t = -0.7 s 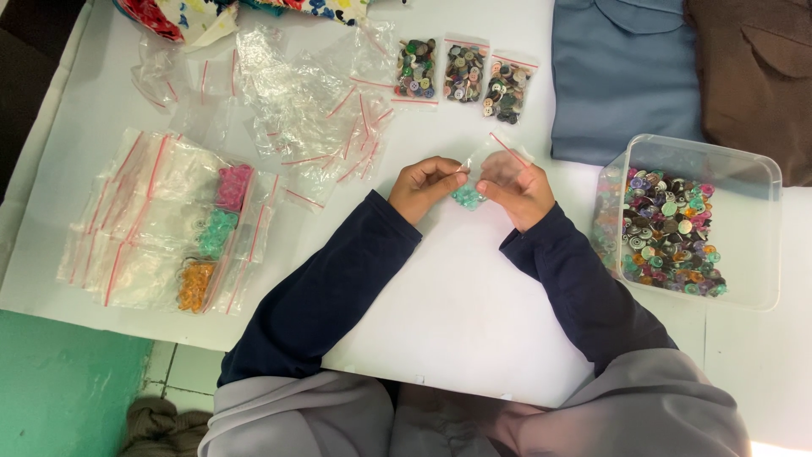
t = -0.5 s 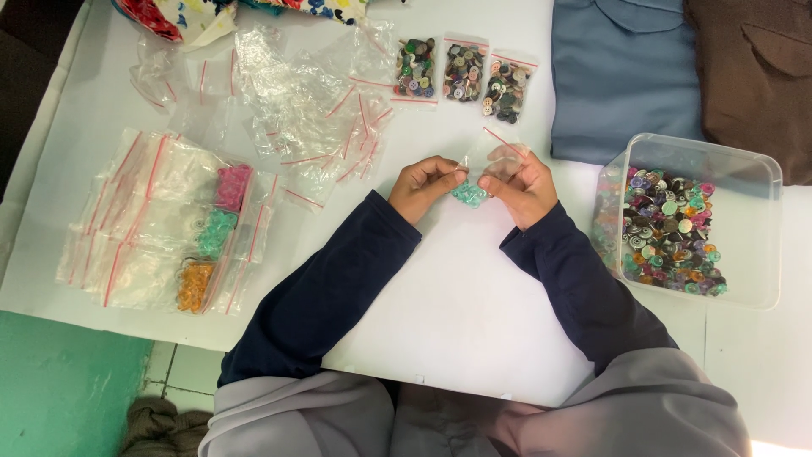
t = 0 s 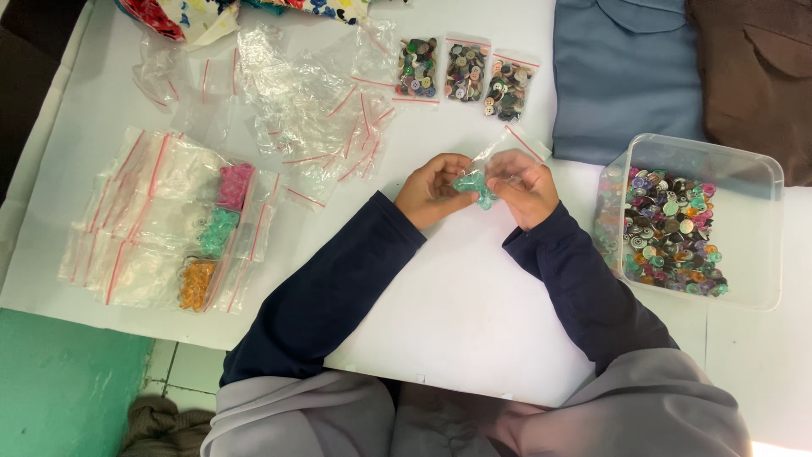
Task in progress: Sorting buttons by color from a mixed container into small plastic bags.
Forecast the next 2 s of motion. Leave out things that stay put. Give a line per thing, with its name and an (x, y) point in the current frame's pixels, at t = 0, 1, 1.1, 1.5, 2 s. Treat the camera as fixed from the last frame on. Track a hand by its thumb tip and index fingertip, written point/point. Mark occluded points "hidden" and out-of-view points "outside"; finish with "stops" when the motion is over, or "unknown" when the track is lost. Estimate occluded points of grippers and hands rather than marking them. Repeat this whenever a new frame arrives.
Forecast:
left hand: (478, 197)/(472, 165) (475, 193)/(474, 182) stops

